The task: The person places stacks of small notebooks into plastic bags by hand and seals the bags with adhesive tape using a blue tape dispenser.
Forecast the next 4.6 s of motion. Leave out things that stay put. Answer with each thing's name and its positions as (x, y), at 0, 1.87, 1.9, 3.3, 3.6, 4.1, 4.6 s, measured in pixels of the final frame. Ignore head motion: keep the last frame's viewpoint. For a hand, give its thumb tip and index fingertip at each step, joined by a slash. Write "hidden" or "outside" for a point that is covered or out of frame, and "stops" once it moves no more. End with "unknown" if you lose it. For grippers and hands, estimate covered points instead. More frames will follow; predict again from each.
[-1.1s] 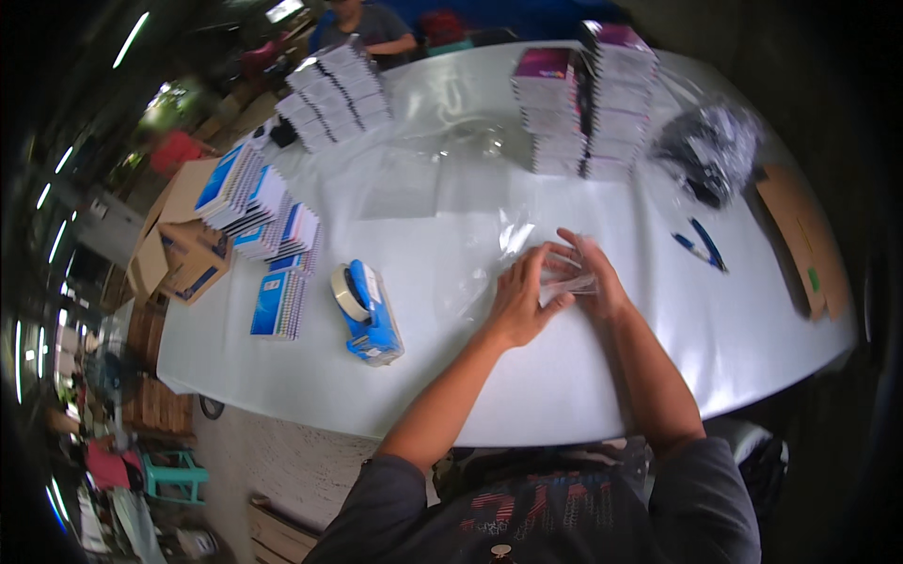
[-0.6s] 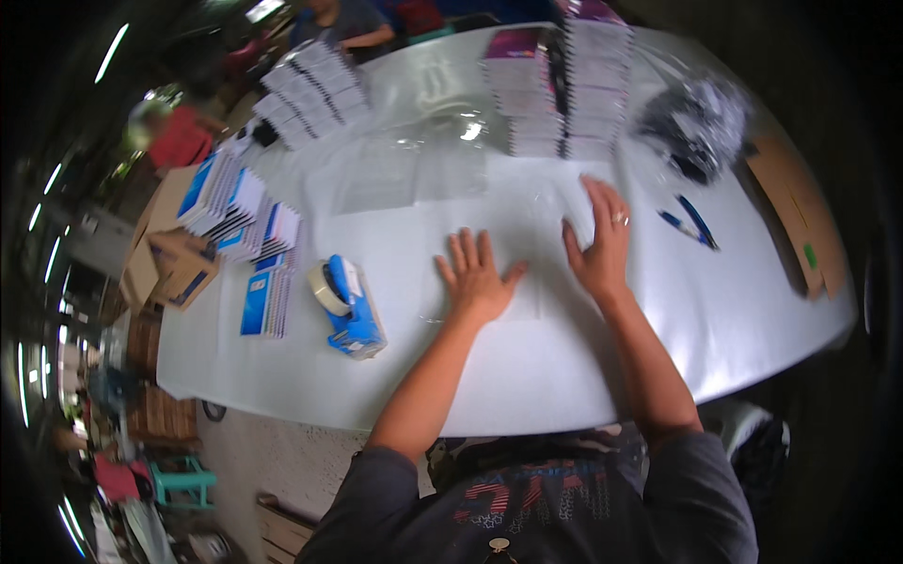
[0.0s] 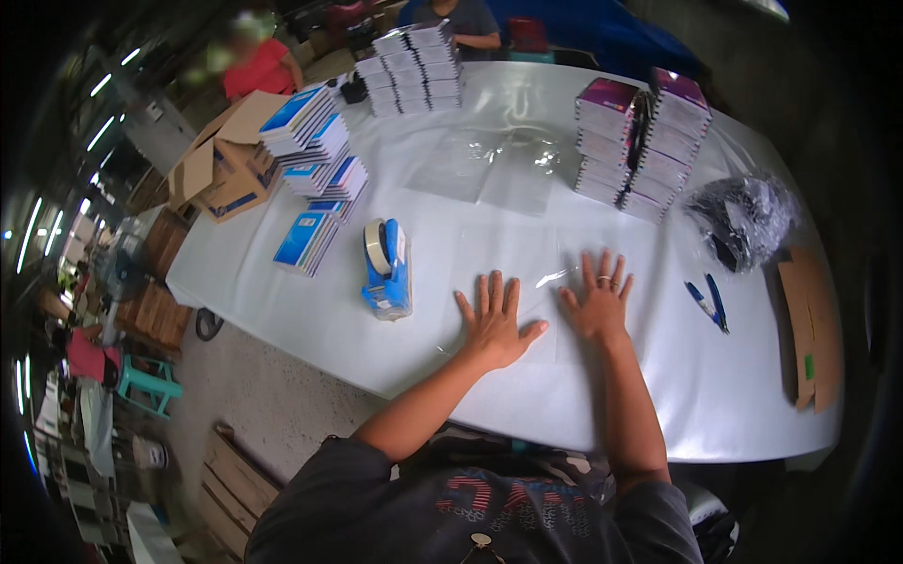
clear plastic wrapping sheet: (533, 296) (536, 342) stops
stack of small blue spiral notebooks: (306, 243) (306, 243) (302, 247) (556, 274) (554, 279) (561, 274) (561, 274)
left hand: (540, 324)/(506, 280) (300, 243)/(308, 252) (296, 246)/(304, 255) (559, 286)/(535, 240) (558, 306)/(538, 257) (560, 314)/(548, 264) (562, 311)/(551, 269)
right hand: (559, 291)/(581, 256) (529, 312)/(553, 270) (526, 312)/(550, 270) (559, 299)/(589, 241) (548, 306)/(577, 254) (550, 307)/(585, 243) (547, 297)/(577, 255)

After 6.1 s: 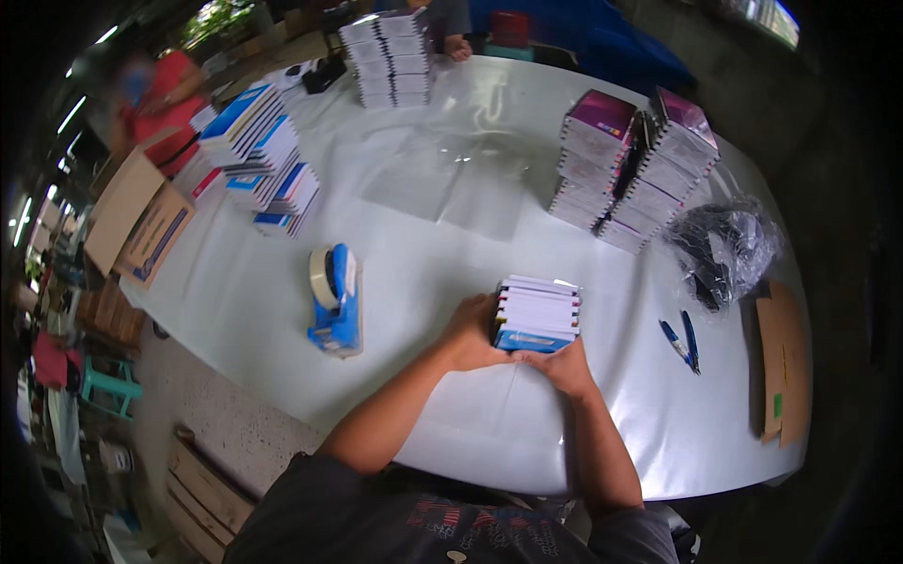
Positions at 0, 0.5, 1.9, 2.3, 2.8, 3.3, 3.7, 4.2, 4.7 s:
stack of small blue spiral notebooks: (536, 316) (539, 356) (559, 286) (530, 271) (495, 402) (498, 373) (500, 376) (493, 372) (493, 374)
left hand: (519, 355)/(518, 303) (510, 364)/(514, 330) (539, 336)/(530, 278) (522, 332)/(513, 310) (487, 444)/(479, 428) (496, 404)/(478, 403) (497, 407)/(477, 405) (478, 364)/(439, 336) (475, 368)/(480, 316)
right hand: (513, 359)/(542, 304) (522, 379)/(541, 338) (536, 335)/(551, 299) (522, 299)/(537, 308) (495, 416)/(505, 414) (499, 375)/(505, 399) (499, 378)/(522, 419) (535, 380)/(552, 379) (509, 398)/(546, 358)

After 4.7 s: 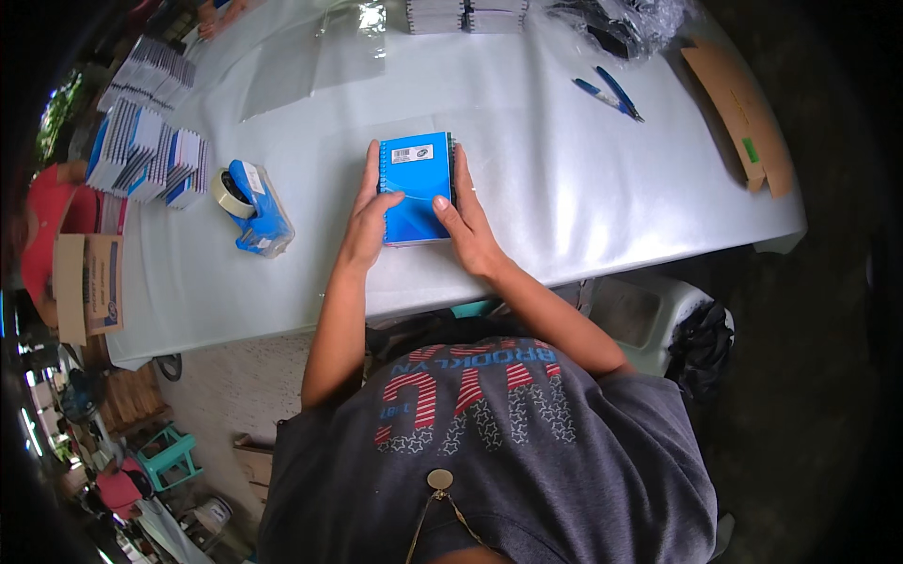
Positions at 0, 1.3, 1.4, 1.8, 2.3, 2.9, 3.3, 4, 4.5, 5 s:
clear plastic wrapping sheet: (418, 197) (418, 197) (418, 197) (418, 197) (432, 200) (444, 192) (444, 191) (436, 212) (457, 187) (468, 196)
stack of small blue spiral notebooks: (416, 188) (427, 186) (427, 186) (431, 186) (431, 186) (443, 181) (446, 183) (439, 208) (466, 179) (476, 189)
left hand: (393, 188)/(379, 144) (405, 193)/(384, 151) (402, 192)/(384, 151) (352, 217)/(307, 210) (364, 203)/(355, 201) (435, 183)/(426, 182) (461, 198)/(423, 143) (457, 121)/(406, 79) (446, 169)/(428, 138) (462, 182)/(449, 141)
right hand: (434, 197)/(462, 150) (436, 212)/(468, 143) (434, 212)/(466, 143) (524, 188)/(562, 152) (520, 176)/(528, 174) (462, 174)/(472, 191) (454, 185)/(456, 194) (444, 197)/(449, 189) (467, 183)/(472, 180) (466, 181)/(454, 175)

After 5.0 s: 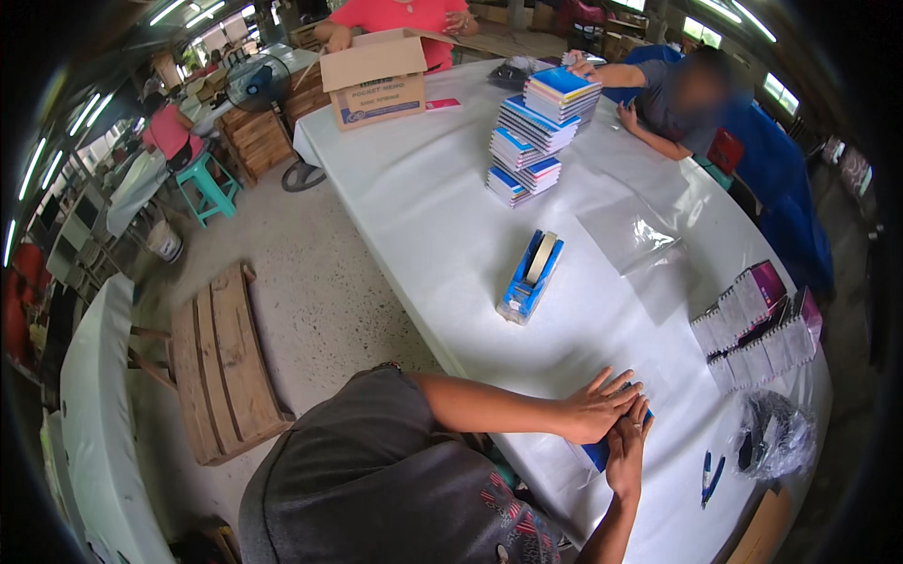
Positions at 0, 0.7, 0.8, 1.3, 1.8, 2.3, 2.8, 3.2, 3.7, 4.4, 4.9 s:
clear plastic wrapping sheet: (607, 437) (614, 428) (616, 433) (613, 427) (609, 428) (606, 430) (603, 429) (605, 427) (608, 430) (610, 427) (626, 417)
stack of small blue spiral notebooks: (607, 436) (614, 427) (616, 432) (608, 425) (605, 423) (604, 424) (601, 426) (603, 425) (598, 423) (601, 417) (609, 416)
left hand: (608, 423)/(634, 398) (573, 474)/(611, 431) (559, 485)/(607, 448) (545, 307)/(550, 292) (537, 277)/(531, 288) (531, 260)/(517, 275) (495, 266)/(505, 274) (468, 274)/(471, 278) (641, 408)/(622, 402) (566, 379)/(556, 353) (618, 395)/(624, 361)
right hand: (615, 429)/(613, 416) (615, 438)/(611, 444) (619, 439)/(616, 446) (607, 442)/(602, 444) (604, 444)/(611, 419) (602, 441)/(629, 398) (602, 443)/(630, 396) (600, 441)/(634, 391) (596, 430)/(646, 381) (591, 431)/(646, 377) (631, 422)/(659, 408)

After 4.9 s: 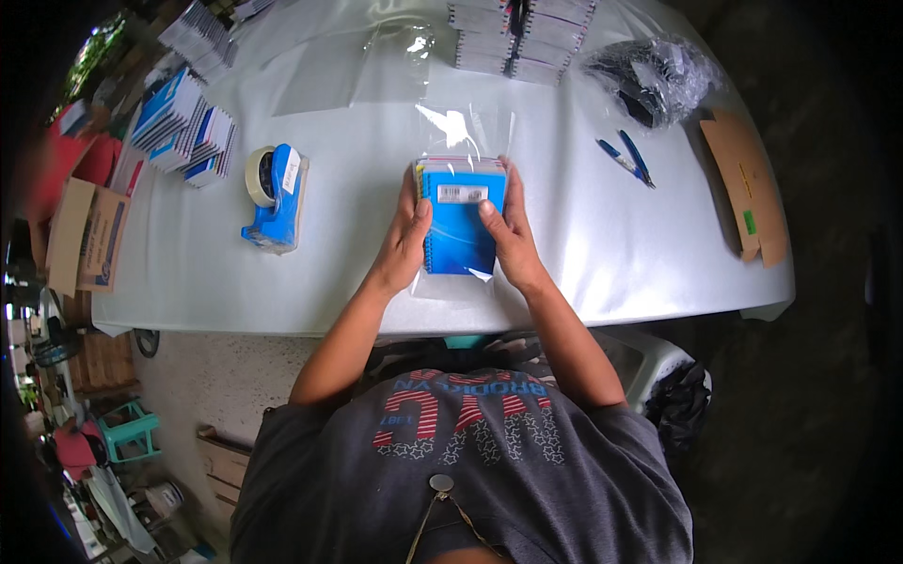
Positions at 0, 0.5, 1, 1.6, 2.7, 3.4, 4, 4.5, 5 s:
clear plastic wrapping sheet: (461, 209) (442, 194) (444, 197) (446, 199) (452, 191) (447, 193) stops
stack of small blue spiral notebooks: (461, 217) (442, 197) (444, 197) (446, 201) (449, 212) (444, 200) stops
left hand: (434, 200)/(420, 166) (428, 206)/(395, 161) (434, 213)/(391, 166) (431, 221)/(400, 170) (488, 258)/(424, 169) (446, 144)/(450, 123) (371, 226)/(376, 204) (266, 210)/(272, 214) (223, 257)/(226, 252)
right hand: (474, 204)/(499, 161) (436, 197)/(463, 149) (437, 235)/(487, 144) (442, 223)/(475, 152) (451, 230)/(464, 183) (451, 231)/(436, 198) (455, 228)/(466, 183) (465, 221)/(472, 182) (458, 219)/(465, 182)

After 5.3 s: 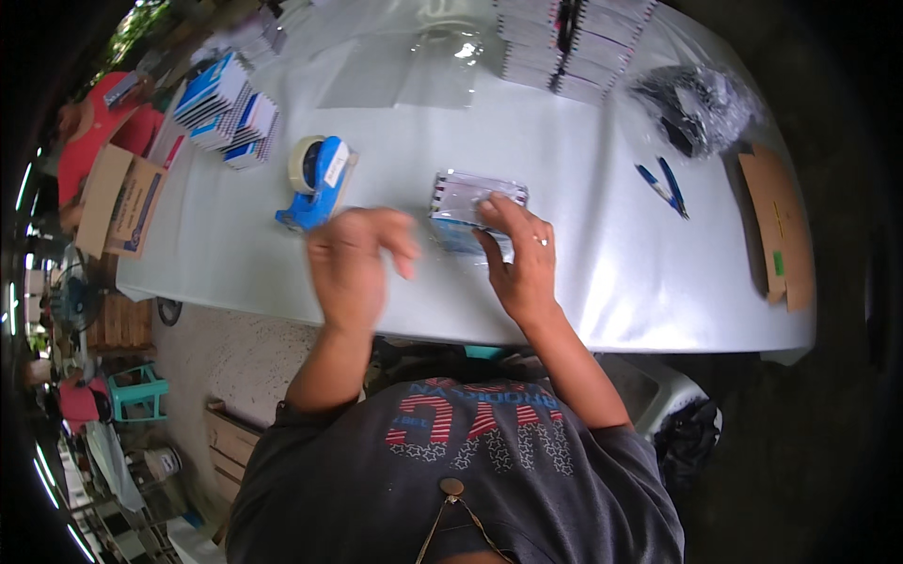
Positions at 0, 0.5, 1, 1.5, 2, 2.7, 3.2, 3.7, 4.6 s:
clear plastic wrapping sheet: (476, 209) (466, 209) (452, 210) (452, 233) (469, 204) (458, 264) (467, 261) (465, 252) (461, 257)
stack of small blue spiral notebooks: (476, 209) (466, 209) (451, 207) (452, 233) (475, 220) (461, 266) (468, 262) (467, 253) (462, 258)
left hand: (348, 212)/(392, 219) (465, 234)/(463, 268) (495, 294)/(483, 311) (457, 243)/(427, 194) (452, 192)/(452, 218) (487, 185)/(456, 215) (487, 189)/(460, 215) (479, 173)/(455, 202) (476, 178)/(452, 209)
right hand: (486, 233)/(492, 198) (485, 238)/(474, 211) (457, 225)/(445, 153) (464, 259)/(474, 188) (505, 164)/(490, 181) (467, 171)/(475, 153) (474, 172)/(481, 152) (473, 163)/(470, 144) (467, 165)/(466, 151)

